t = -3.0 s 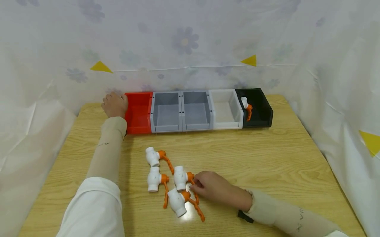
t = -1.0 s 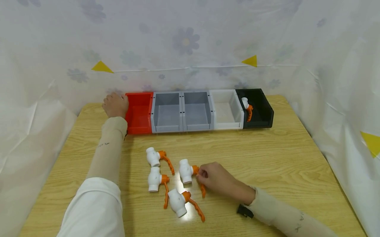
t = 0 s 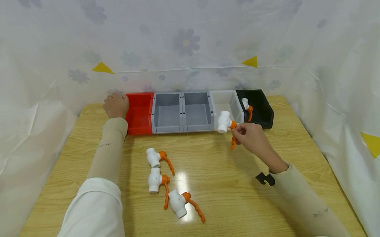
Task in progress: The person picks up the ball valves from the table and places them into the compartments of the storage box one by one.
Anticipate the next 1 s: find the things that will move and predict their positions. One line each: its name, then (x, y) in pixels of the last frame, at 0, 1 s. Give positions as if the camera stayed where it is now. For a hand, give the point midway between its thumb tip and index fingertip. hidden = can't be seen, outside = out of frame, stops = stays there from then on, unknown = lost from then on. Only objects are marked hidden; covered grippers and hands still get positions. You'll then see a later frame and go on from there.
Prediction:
white ball valve with orange handle: (226, 122) (226, 100)
right hand: (234, 134) (233, 112)

